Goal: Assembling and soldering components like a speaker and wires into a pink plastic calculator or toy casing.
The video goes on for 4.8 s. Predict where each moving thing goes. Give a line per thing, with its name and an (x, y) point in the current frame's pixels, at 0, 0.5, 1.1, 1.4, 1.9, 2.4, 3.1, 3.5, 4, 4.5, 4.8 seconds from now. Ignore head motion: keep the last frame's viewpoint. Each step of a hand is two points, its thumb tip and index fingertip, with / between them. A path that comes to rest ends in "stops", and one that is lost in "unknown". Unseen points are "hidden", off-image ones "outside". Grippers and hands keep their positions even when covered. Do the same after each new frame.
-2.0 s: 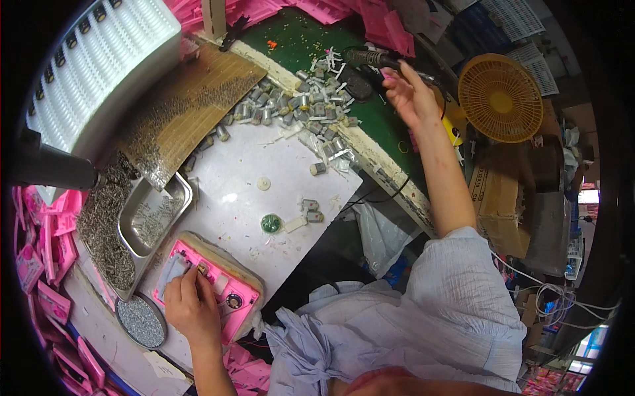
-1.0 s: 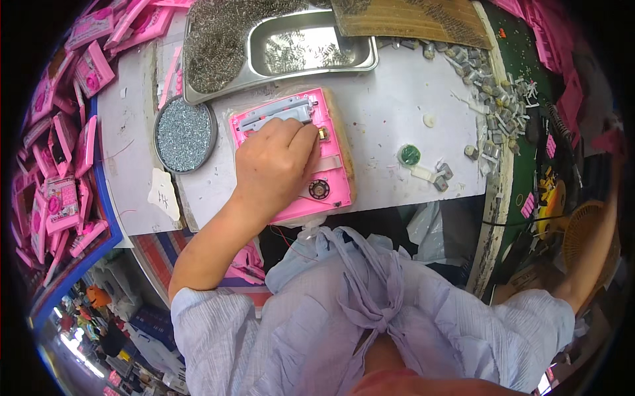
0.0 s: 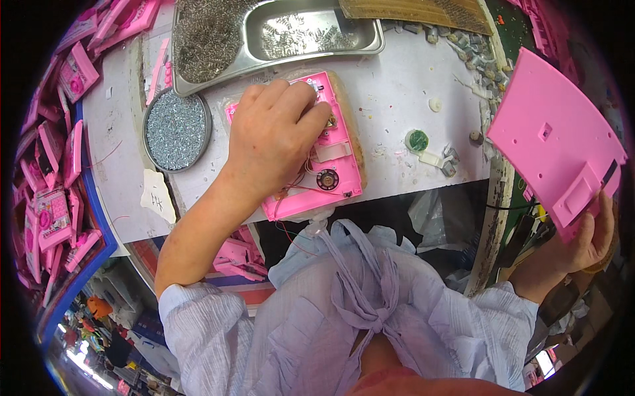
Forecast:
pink plastic back cover: (556, 139) (528, 145) (457, 145) (224, 80) (304, 143) (295, 146) stops
left hand: (316, 125)/(318, 116) (307, 126)/(321, 112) (312, 130)/(339, 64) (183, 103)/(212, 69) (284, 159)/(235, 109) (279, 180)/(242, 146) (183, 140)/(179, 141) (158, 143)/(159, 146) (233, 135)/(228, 133) (226, 131)/(219, 117) (188, 137)/(180, 136)
right hand: (588, 217)/(603, 195) (564, 215)/(579, 188) (547, 202)/(550, 139) (436, 16)/outside (356, 169)/(356, 124) (341, 168)/(323, 136) (214, 122)/(219, 117) (178, 115)/(182, 106) (183, 91)/(186, 83) (320, 76)/(323, 66) (251, 64)/(253, 58)

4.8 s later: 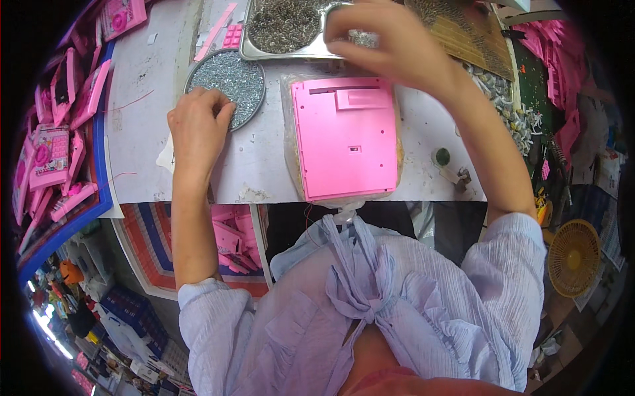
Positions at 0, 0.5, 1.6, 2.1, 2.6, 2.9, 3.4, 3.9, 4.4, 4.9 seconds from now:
left hand: (228, 105)/(219, 103) (217, 117)/(214, 122) (360, 179)/(374, 162) (288, 129)/(286, 118) (206, 96)/(200, 95) (206, 96)/(199, 97) (209, 101)/(201, 103) (198, 98)/(193, 107) (206, 102)/(195, 119) (219, 115)/(214, 119)
right hand: (329, 53)/(329, 48) (214, 80)/(218, 77) (384, 110)/(383, 101) (386, 143)/(380, 127) (458, 87)/(454, 62) (389, 159)/(387, 147) (385, 134)/(384, 126) (394, 126)/(395, 117) (386, 124)/(388, 118) (396, 134)/(394, 122)

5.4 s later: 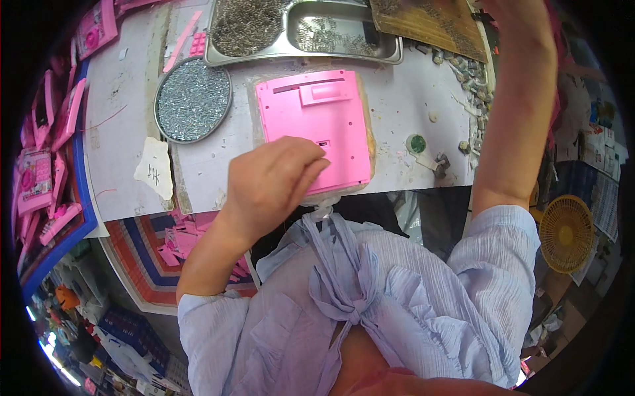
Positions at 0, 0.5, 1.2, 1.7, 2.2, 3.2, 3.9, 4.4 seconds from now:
gray electric screwdriver: hidden (515, 186) (509, 193) (478, 220) (453, 195) (438, 31) (375, 111) (302, 2)
left hand: (323, 163)/(314, 156) (337, 177)/(331, 169) (314, 143)/(297, 141) (327, 160)/(308, 153) (337, 161)/(315, 151) (336, 163)/(317, 155) (298, 156)/(294, 151) (202, 113)/(197, 108)

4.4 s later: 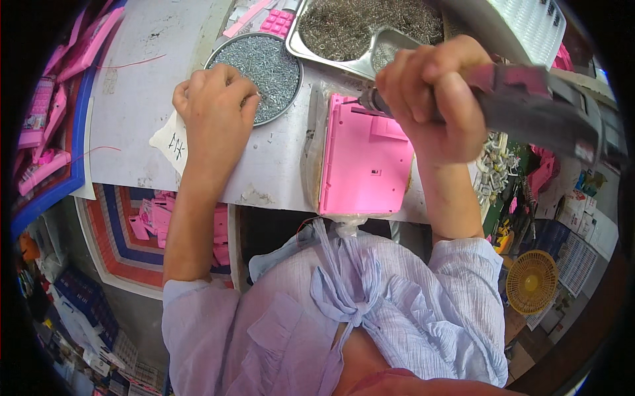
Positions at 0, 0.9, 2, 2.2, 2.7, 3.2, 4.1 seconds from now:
gray electric screwdriver: (491, 104) (470, 114) (482, 243) (469, 259) (447, 196) (452, 249) (442, 283)
left hand: (254, 95)/(251, 89) (279, 101)/(275, 99) (329, 185)/(326, 179) (327, 201)/(323, 197) (291, 175)/(254, 193) (322, 205)/(305, 202) (321, 210)/(355, 183)
right hand: (458, 88)/(434, 81) (375, 101)/(385, 104) (485, 263)/(450, 208) (452, 278)/(427, 225) (336, 199)/(360, 188) (410, 251)/(400, 216) (378, 286)/(386, 256)

